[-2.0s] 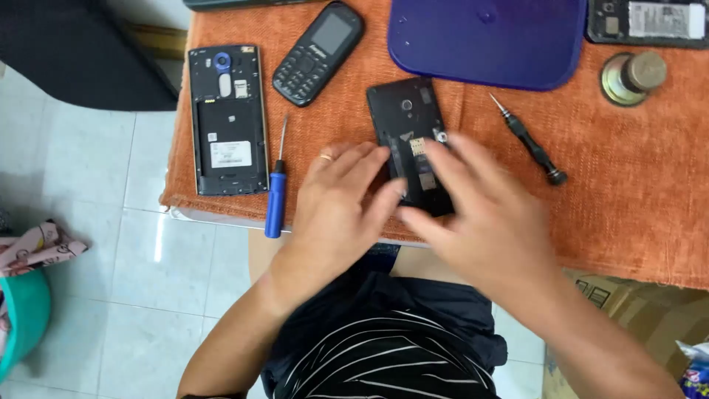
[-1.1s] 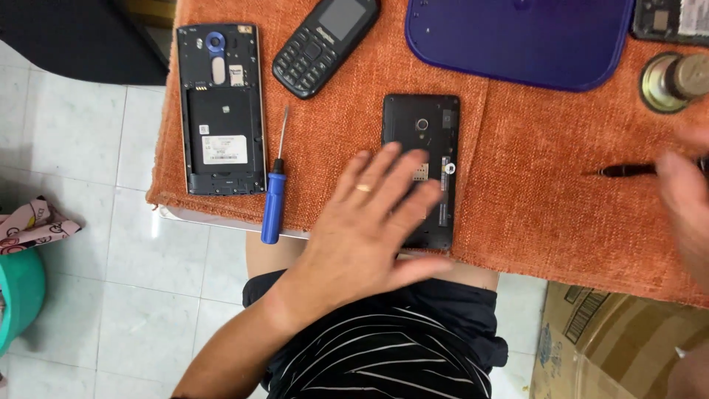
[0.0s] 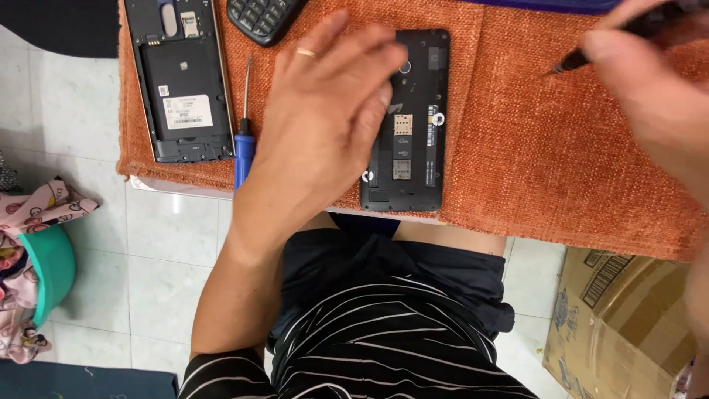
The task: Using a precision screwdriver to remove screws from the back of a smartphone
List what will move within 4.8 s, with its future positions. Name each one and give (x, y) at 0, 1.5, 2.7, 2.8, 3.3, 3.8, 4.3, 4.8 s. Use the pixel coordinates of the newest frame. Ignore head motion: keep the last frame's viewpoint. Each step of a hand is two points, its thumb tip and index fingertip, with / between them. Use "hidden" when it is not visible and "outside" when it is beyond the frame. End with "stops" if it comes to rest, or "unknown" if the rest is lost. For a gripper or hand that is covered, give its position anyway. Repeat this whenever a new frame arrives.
black precision screwdriver: (631, 30) outside outside outside outside hidden hidden hidden
left hand: (386, 89)/(402, 50) (422, 131)/(406, 93) (391, 115)/(397, 86) (396, 115)/(398, 83) (405, 110)/(401, 75) (403, 109)/(398, 74) (404, 113)/(394, 80) (403, 113)/(394, 86)
right hand: (605, 24)/(608, 32) outside outside outside outside outside outside unknown

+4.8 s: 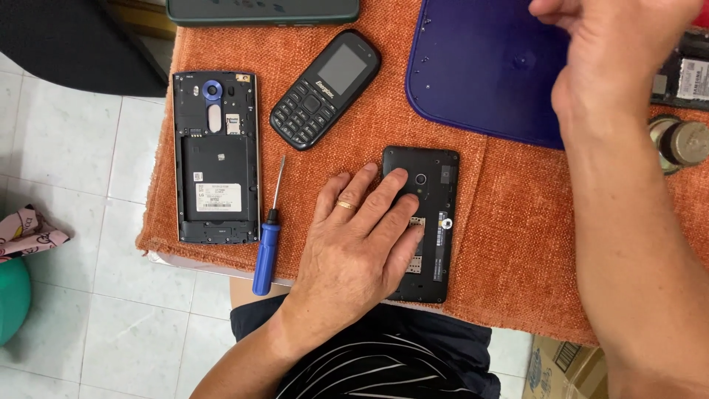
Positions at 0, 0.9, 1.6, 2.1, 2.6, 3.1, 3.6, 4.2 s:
black precision screwdriver: hidden (501, 122) (478, 130) (481, 129) (482, 130) (498, 128) (495, 131) (486, 138)
left hand: (421, 225)/(414, 201) (422, 223)/(412, 200) (425, 225)/(409, 201) (431, 227)/(408, 176) stops

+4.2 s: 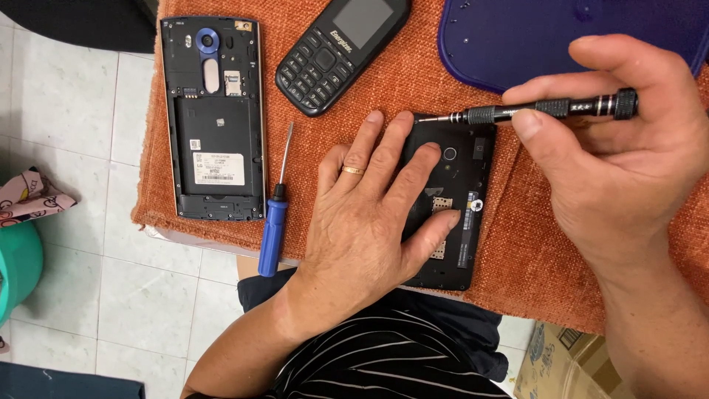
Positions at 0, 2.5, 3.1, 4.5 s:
black precision screwdriver: (530, 111) (446, 87) (454, 87) (440, 106)
right hand: (520, 105)/(581, 49) (430, 63)/(394, 54) (419, 112)/(395, 112) (416, 63)/(412, 69)

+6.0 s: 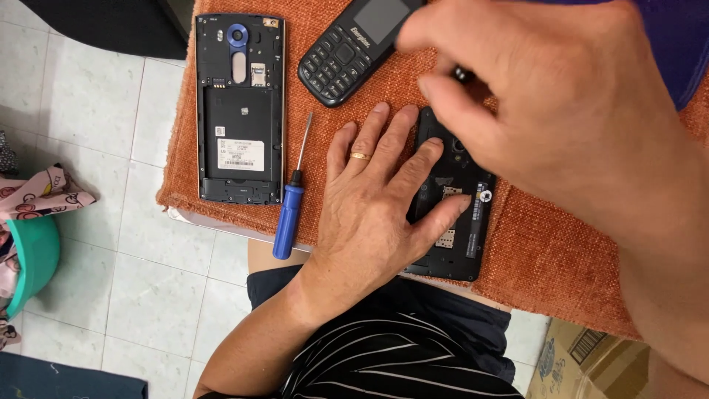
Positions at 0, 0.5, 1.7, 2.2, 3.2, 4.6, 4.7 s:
right hand: (429, 28)/(439, 41) (437, 46)/(406, 50) (430, 54)/(426, 55) (437, 47)/(427, 44) (468, 49)/(463, 75) (443, 67)/(408, 79) (448, 51)/(427, 54)

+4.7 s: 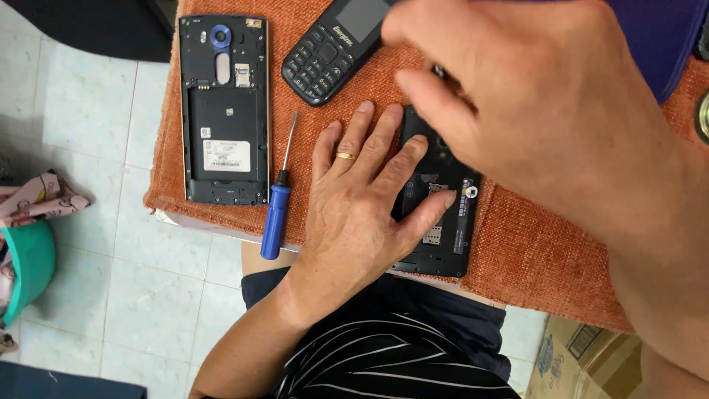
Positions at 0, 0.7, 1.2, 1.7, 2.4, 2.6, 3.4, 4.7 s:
black precision screwdriver: (442, 72) hidden hidden hidden (443, 69) (437, 88) hidden (441, 81)
left hand: (452, 193)/(422, 140) (447, 190)/(422, 144) (447, 189)/(422, 155) (451, 195)/(423, 140) (448, 195)/(419, 143) (446, 197)/(418, 142) (451, 195)/(422, 142) (444, 200)/(415, 144)
right hand: (420, 53)/(398, 56) (388, 77)/(395, 95) (400, 78)/(413, 111) (390, 76)/(393, 108) (417, 61)/(384, 45) (407, 72)/(381, 62) (423, 67)/(371, 68) (425, 83)/(388, 53)

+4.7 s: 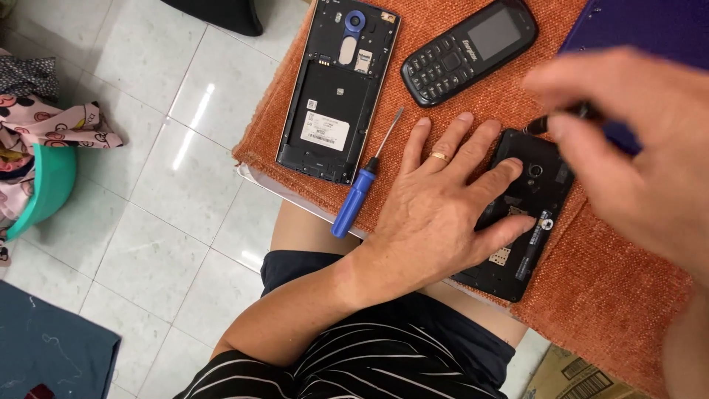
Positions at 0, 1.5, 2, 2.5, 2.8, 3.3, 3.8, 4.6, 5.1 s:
black precision screwdriver: (576, 112) (589, 100) (574, 113) (561, 124) (595, 102) (569, 115) (564, 123) (572, 117) (586, 111)
right hand: (556, 110)/(531, 74) (563, 104)/(543, 19) unknown

